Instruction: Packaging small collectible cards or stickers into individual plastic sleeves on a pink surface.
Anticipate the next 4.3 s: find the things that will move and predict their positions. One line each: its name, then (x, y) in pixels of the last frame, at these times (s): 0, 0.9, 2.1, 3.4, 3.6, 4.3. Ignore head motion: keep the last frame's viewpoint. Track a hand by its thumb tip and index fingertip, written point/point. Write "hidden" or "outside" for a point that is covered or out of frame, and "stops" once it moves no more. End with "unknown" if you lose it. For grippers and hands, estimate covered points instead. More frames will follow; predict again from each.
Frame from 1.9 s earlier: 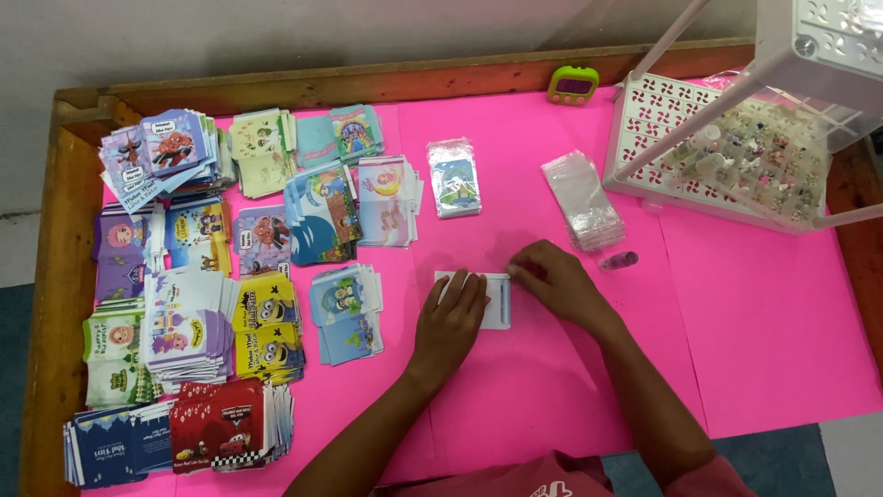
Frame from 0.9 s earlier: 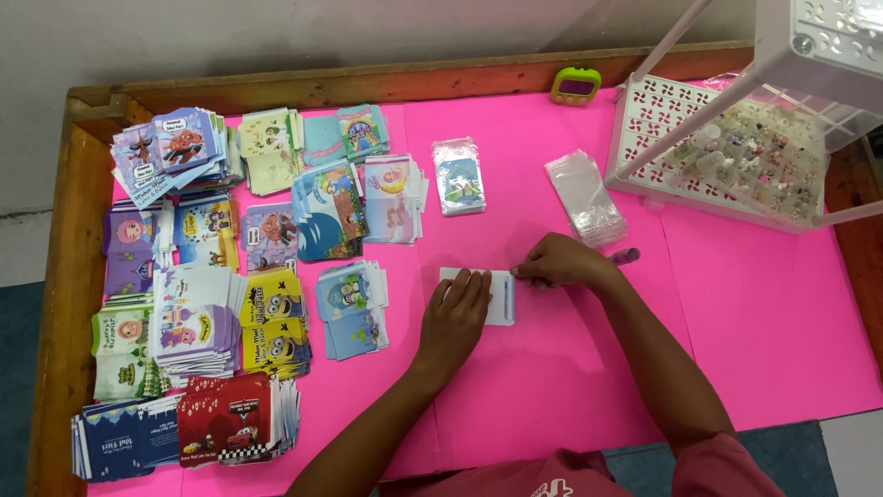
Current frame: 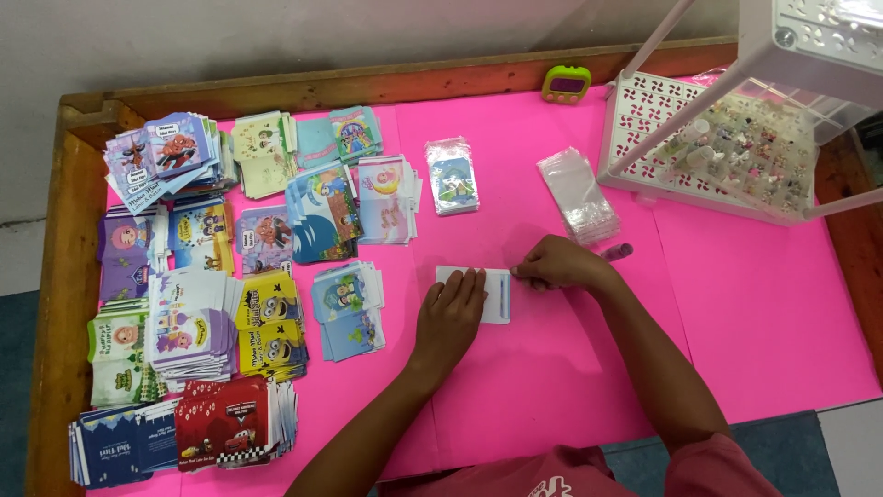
light blue cartoon card envelope: (475, 294) (467, 255) (511, 230) (507, 233) (510, 232) (490, 242)
left hand: (484, 293)/(482, 275) (499, 313)/(506, 307) (485, 266)/(486, 254) (488, 265)/(492, 266) (487, 264)/(482, 261) (483, 264)/(468, 241)
right hand: (515, 272)/(528, 285) (505, 259)/(500, 243) (502, 260)/(508, 267) (512, 248)/(517, 255) (516, 249)/(521, 254) (540, 253)/(510, 236)

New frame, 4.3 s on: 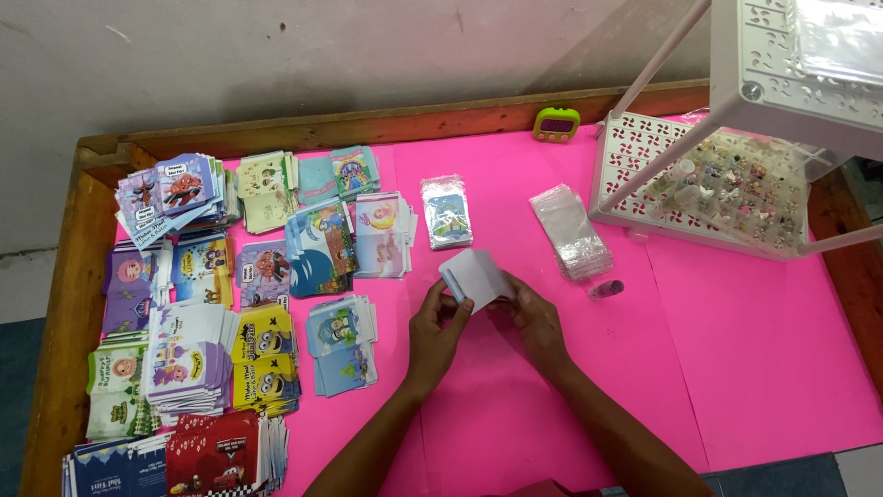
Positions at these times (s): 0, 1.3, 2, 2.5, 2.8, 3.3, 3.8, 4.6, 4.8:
light blue cartoon card envelope: (476, 279) (483, 320) (477, 343) (452, 302) (483, 293) (476, 340) (473, 344) (461, 314) (475, 301)
left hand: (469, 301)/(455, 278) (476, 306)/(471, 295) (472, 308)/(474, 312) (437, 295)/(440, 301) (503, 339)/(497, 322) (473, 311)/(472, 309) (461, 305)/(462, 311) (431, 291)/(438, 294) (458, 299)/(453, 288)
right hand: (523, 291)/(496, 273) (489, 304)/(485, 300) (485, 320)/(486, 330) (490, 308)/(482, 322) (492, 293)/(485, 310) (482, 316)/(480, 326) (486, 319)/(485, 332) (471, 324)/(474, 312) (487, 309)/(490, 307)

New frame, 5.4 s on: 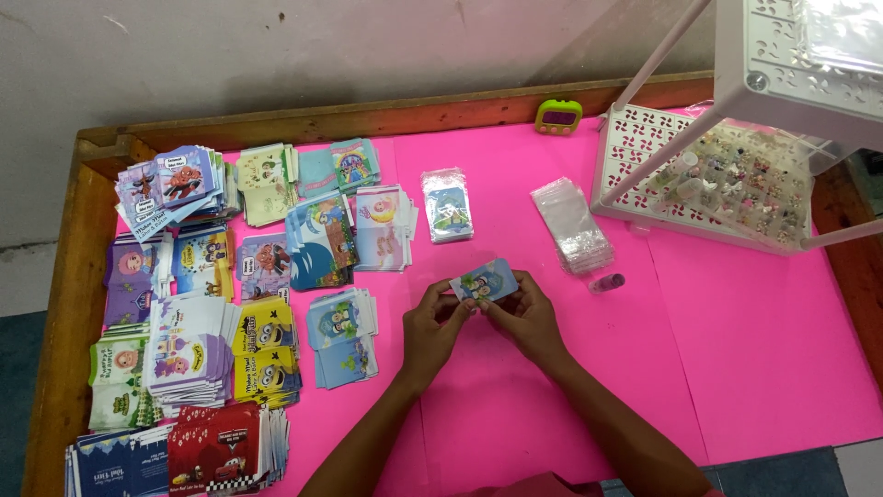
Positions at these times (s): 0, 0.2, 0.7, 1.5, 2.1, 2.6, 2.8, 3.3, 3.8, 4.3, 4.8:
light blue cartoon card envelope: (484, 283) (487, 285) (480, 281) (478, 321) (471, 331) (443, 309) (461, 312) (480, 327) (479, 342) (463, 331) (459, 320)
left hand: (468, 302)/(459, 284) (473, 306)/(463, 282) (468, 304)/(454, 274) (472, 307)/(468, 307) (472, 304)/(471, 305) (431, 283)/(435, 285) (450, 288)/(454, 290) (468, 302)/(466, 304) (472, 307)/(471, 309) (448, 300)/(452, 303) (440, 288)/(444, 290)
right hand: (480, 306)/(493, 282) (479, 307)/(494, 277) (499, 298)/(514, 273) (486, 300)/(484, 296) (483, 305)/(476, 308) (489, 308)/(485, 317) (476, 307)/(476, 309) (486, 299)/(477, 305) (482, 311)/(478, 323) (482, 319)/(488, 332) (487, 314)/(490, 328)

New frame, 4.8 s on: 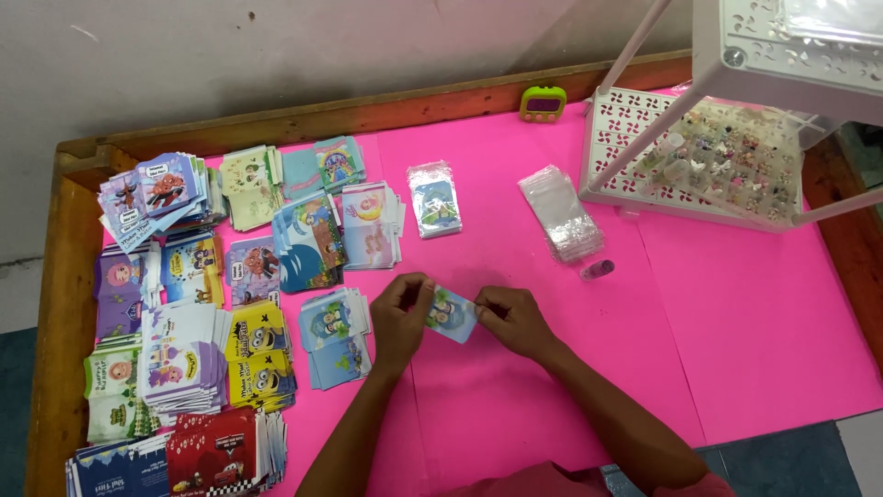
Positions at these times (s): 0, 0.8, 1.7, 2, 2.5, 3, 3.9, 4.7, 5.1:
light blue cartoon card envelope: (450, 313) (476, 302) (487, 299) (478, 294) (480, 296) (495, 280) (471, 294) (457, 282) (467, 275)
clear plastic sleeve: hidden (555, 204) (553, 209) (505, 234) (420, 278) (427, 271) (442, 284) (457, 282) (463, 272)
left hand: (429, 282)/(433, 284) (467, 309)/(462, 297) (473, 314)/(475, 293) (459, 300)/(446, 265) (425, 280)/(426, 265) (426, 280)/(429, 269) (436, 282)/(434, 262) (455, 294)/(440, 267) (458, 290)/(444, 268)
right hand: (478, 306)/(483, 319) (511, 248)/(550, 223) (504, 252)/(542, 227) (462, 301)/(478, 254) (469, 300)/(484, 266) (499, 275)/(503, 256) (475, 294)/(483, 260) (471, 295)/(486, 260) (474, 287)/(491, 254)

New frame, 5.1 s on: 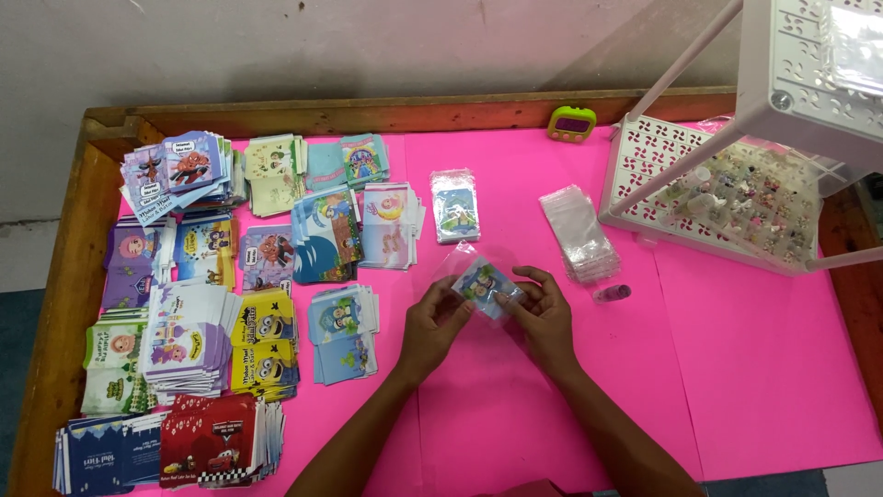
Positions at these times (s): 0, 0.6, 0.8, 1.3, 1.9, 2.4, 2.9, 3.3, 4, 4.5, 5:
light blue cartoon card envelope: (487, 289) (487, 288) (483, 287) (478, 286) (477, 286) (476, 286) (477, 287) (469, 298) (484, 292) (484, 289) (486, 296)
clear plastic sleeve: (483, 284) (487, 288) (485, 290) (485, 293) (484, 292) (483, 291) (484, 292) (476, 300) (489, 281) stops
left hand: (476, 302)/(463, 278) (473, 299)/(475, 297) (466, 298)/(468, 296) (469, 300)/(466, 304) (466, 299)/(464, 303) (469, 299)/(467, 298) (471, 304)/(469, 302) (452, 296)/(455, 287) (481, 304)/(472, 290) (468, 300)/(466, 297) (471, 303)/(470, 300)
right hand: (493, 301)/(512, 269) (497, 305)/(501, 295) (493, 305)/(496, 296) (498, 309)/(500, 303) (494, 311)/(502, 305) (496, 308)/(500, 305) (497, 305)/(502, 303) (494, 312)/(499, 303) (496, 300)/(495, 304) (500, 295)/(494, 294) (505, 294)/(508, 268)

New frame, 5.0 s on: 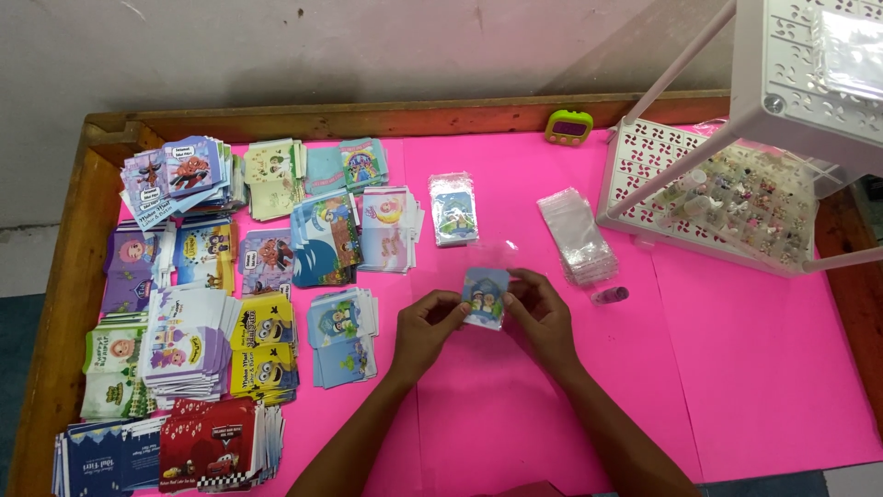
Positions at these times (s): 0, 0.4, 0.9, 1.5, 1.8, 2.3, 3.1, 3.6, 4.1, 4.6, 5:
light blue cartoon card envelope: (484, 298) (493, 312) (494, 310) (494, 305) (491, 305) (489, 304) (475, 291) (484, 266) (460, 211) (450, 218) (450, 217)
clear plastic sleeve: (486, 287) (495, 305) (497, 304) (496, 301) (494, 300) (492, 300) (475, 286) (484, 258) (459, 205) (450, 212) (449, 210)
left hand: (469, 306)/(469, 303) (476, 315)/(477, 307) (476, 313)/(477, 304) (479, 317)/(477, 306) (480, 317)/(475, 304) (479, 315)/(475, 302) (462, 305)/(464, 296) (450, 298)/(451, 295) (461, 306)/(462, 300) stops
right hand: (503, 297)/(506, 271) (510, 294)/(510, 279) (505, 290)/(507, 284) (507, 289)/(511, 281) (505, 290)/(510, 281) (509, 288)/(511, 281) (495, 302)/(496, 297) (501, 285)/(504, 278) (474, 231)/(485, 222) (465, 232)/(476, 227) (474, 235)/(483, 232)

